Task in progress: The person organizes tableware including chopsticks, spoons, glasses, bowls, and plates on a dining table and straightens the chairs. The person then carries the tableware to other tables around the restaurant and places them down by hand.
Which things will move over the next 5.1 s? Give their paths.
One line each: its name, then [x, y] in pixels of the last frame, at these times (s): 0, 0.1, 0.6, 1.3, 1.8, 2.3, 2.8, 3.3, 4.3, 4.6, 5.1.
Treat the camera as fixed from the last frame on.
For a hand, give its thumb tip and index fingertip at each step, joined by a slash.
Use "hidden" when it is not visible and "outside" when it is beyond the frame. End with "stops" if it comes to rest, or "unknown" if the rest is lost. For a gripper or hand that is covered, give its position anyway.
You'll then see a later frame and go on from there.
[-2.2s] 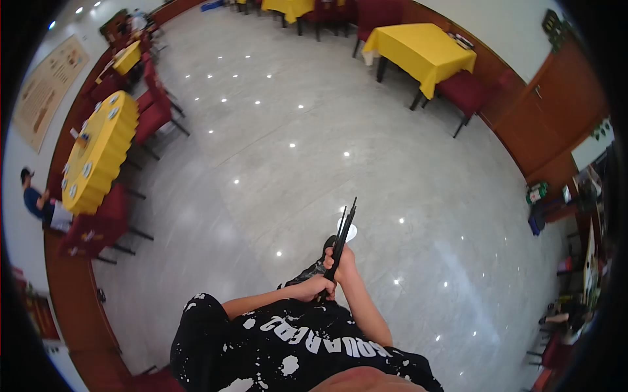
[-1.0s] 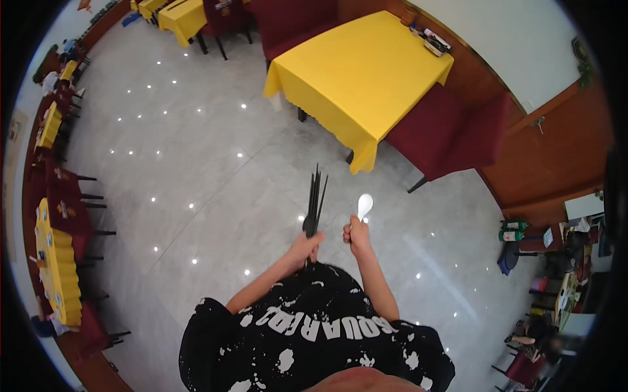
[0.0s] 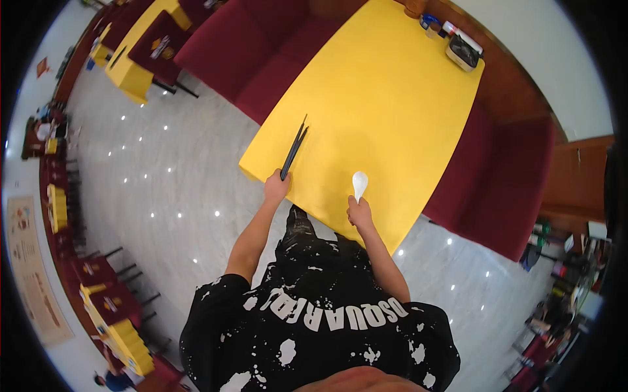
bunch of black chopsticks: [292, 153] [292, 140] [289, 133] [293, 127] [292, 128] [289, 135] [289, 137] [291, 135] [288, 138] [288, 138] hidden
stack of white spoons: [359, 185] [351, 173] [310, 143] [295, 147] [294, 149] [295, 148] [296, 150] [295, 148] [289, 158] [279, 177] hidden
left hand: [291, 174]/[283, 176] [287, 160]/[278, 161] [276, 163]/[269, 140] [278, 156]/[281, 142] [279, 163]/[281, 143] [264, 165]/[273, 145] [265, 165]/[273, 154] [276, 168]/[282, 155] [249, 255]/[244, 256] [292, 312]/[297, 314] [315, 353]/[319, 348]
right hand: [349, 195]/[350, 203] [342, 183]/[345, 191] [307, 159]/[320, 156] [293, 162]/[305, 163] [291, 162]/[301, 167] [291, 162]/[302, 166] [292, 163]/[303, 167] [289, 161]/[300, 165] [294, 170]/[309, 181] [251, 206]/[266, 207] [272, 295]/[277, 291]

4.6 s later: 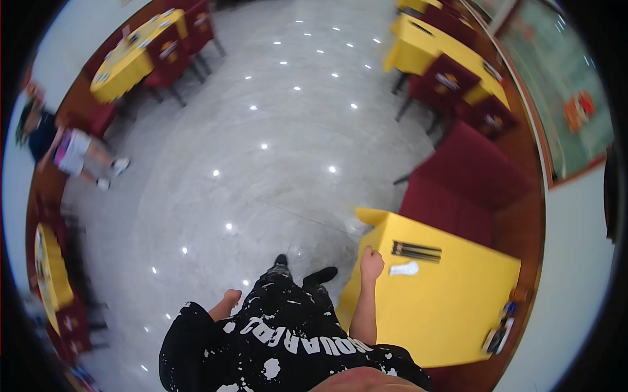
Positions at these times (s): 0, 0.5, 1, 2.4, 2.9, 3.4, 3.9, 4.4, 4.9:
left hand: [242, 292]/[239, 296] [188, 314]/[194, 315] [166, 320]/[170, 322] [77, 298]/[79, 299] [58, 284]/[59, 285] [41, 254]/[42, 258] stops
right hand: [370, 247]/[368, 258] [251, 266]/[258, 270] [147, 227]/[149, 230] [59, 261]/[61, 261] [49, 257]/[51, 257] [42, 252]/[41, 249] stops

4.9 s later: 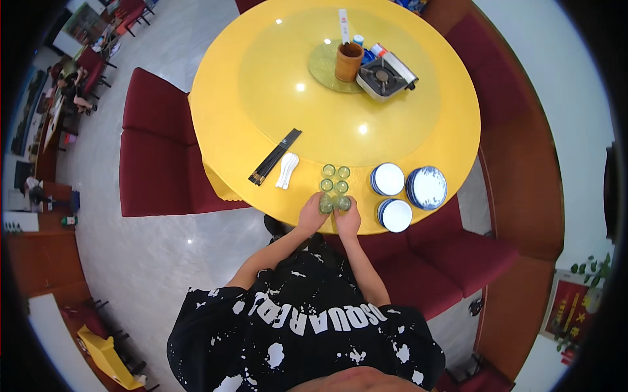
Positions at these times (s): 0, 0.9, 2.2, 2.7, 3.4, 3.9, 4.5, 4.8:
clear greenish glass: [326, 204] [323, 207] [188, 260] [154, 325] [131, 351] [100, 353] [111, 372] [107, 377]
clear greenish glass: [343, 203] [338, 208] [212, 232] [135, 279] [99, 314] [87, 323] [90, 347] [93, 356]
clear greenish glass: [326, 210] [324, 212] [207, 252] [161, 308] [132, 339] [101, 344] [111, 365] [106, 370]
clear greenish glass: [341, 209] [337, 213] [217, 235] [148, 284] [107, 316] [93, 324] [95, 348] [97, 357]
left hand: [328, 209]/[322, 192] [326, 213]/[319, 199] [194, 263]/[195, 260] [145, 318]/[150, 317] [123, 347]/[126, 346] [95, 350]/[97, 349] [106, 370]/[108, 369] [103, 375]/[104, 374]
right hand: [334, 207]/[347, 197] [330, 212]/[337, 205] [210, 246]/[210, 235] [137, 290]/[136, 283] [101, 320]/[100, 316] [89, 329]/[89, 325] [92, 351]/[91, 349] [94, 359]/[94, 357]

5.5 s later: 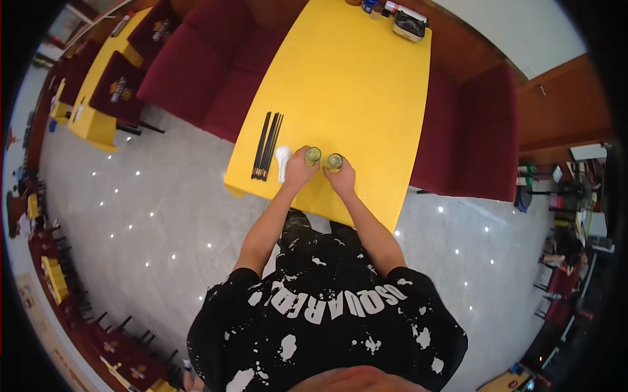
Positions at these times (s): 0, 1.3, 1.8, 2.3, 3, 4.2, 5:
clear greenish glass: [313, 155] [302, 177] [304, 173] [304, 157] [312, 157] hidden hidden
clear greenish glass: [335, 161] [319, 179] [317, 175] [320, 162] [324, 161] hidden hidden
clear greenish glass: [312, 162] [310, 147] [310, 147] [310, 147] [310, 147] hidden hidden
clear greenish glass: [334, 168] [324, 148] [324, 148] [324, 148] [324, 148] hidden hidden
left hand: [318, 165]/[309, 151] [306, 185]/[300, 164] [306, 180]/[303, 161] [304, 167]/[303, 148] [312, 164]/[322, 141] [404, 335]/[405, 334] outside
right hand: [326, 168]/[335, 157] [315, 186]/[326, 170] [315, 182]/[326, 163] [312, 166]/[328, 158] [317, 164]/[342, 151] [309, 350]/[305, 346] outside

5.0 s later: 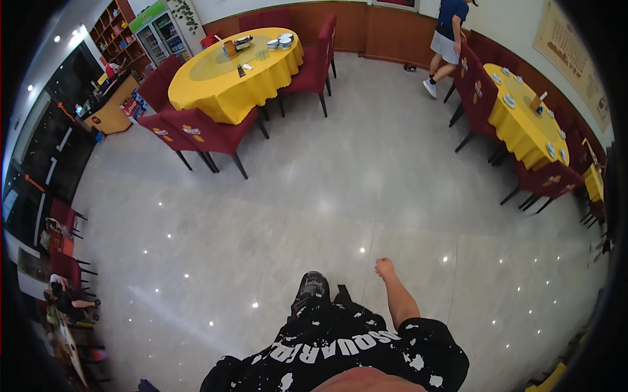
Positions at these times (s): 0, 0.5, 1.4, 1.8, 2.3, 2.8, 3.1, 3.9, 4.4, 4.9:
stack of blue-and-white bowls: [286, 42] [286, 42] [286, 42] [286, 42] [285, 42] [278, 45] [266, 62] [269, 138] [286, 254] outside
left hand: [292, 298]/[294, 298] [279, 193]/[278, 196] [271, 108]/[270, 111] [275, 46]/[276, 49] [279, 43]/[282, 45] [270, 43]/[273, 43] [260, 64]/[262, 63] [276, 135]/[271, 138] [299, 255]/[293, 255] outside
right hand: [377, 261]/[376, 263] [362, 213]/[365, 216] [306, 79]/[307, 82] [294, 48]/[294, 51] [289, 39]/[287, 43] [281, 45]/[277, 49] [264, 60]/[263, 64] [260, 151]/[267, 150] [276, 268]/[284, 265] outside

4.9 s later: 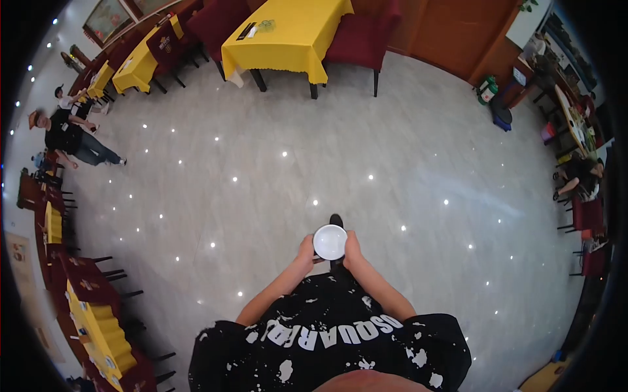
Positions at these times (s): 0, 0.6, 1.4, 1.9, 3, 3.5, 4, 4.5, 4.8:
stack of blue-and-white bowls: [331, 242] [289, 69] [283, 21] [286, 22] [286, 22] hidden hidden hidden hidden
left hand: [318, 237]/[324, 238] [277, 63]/[283, 68] [275, 19]/[279, 21] [276, 28]/[278, 34] [297, 137]/[295, 135] [311, 319]/[311, 317] [322, 344]/[322, 339] outside outside
right hand: [346, 232]/[334, 232] [300, 63]/[292, 68] [291, 18]/[287, 21] [299, 21]/[297, 25] [218, 191]/[219, 189] [228, 245]/[227, 244] [251, 381]/[252, 378] outside outside

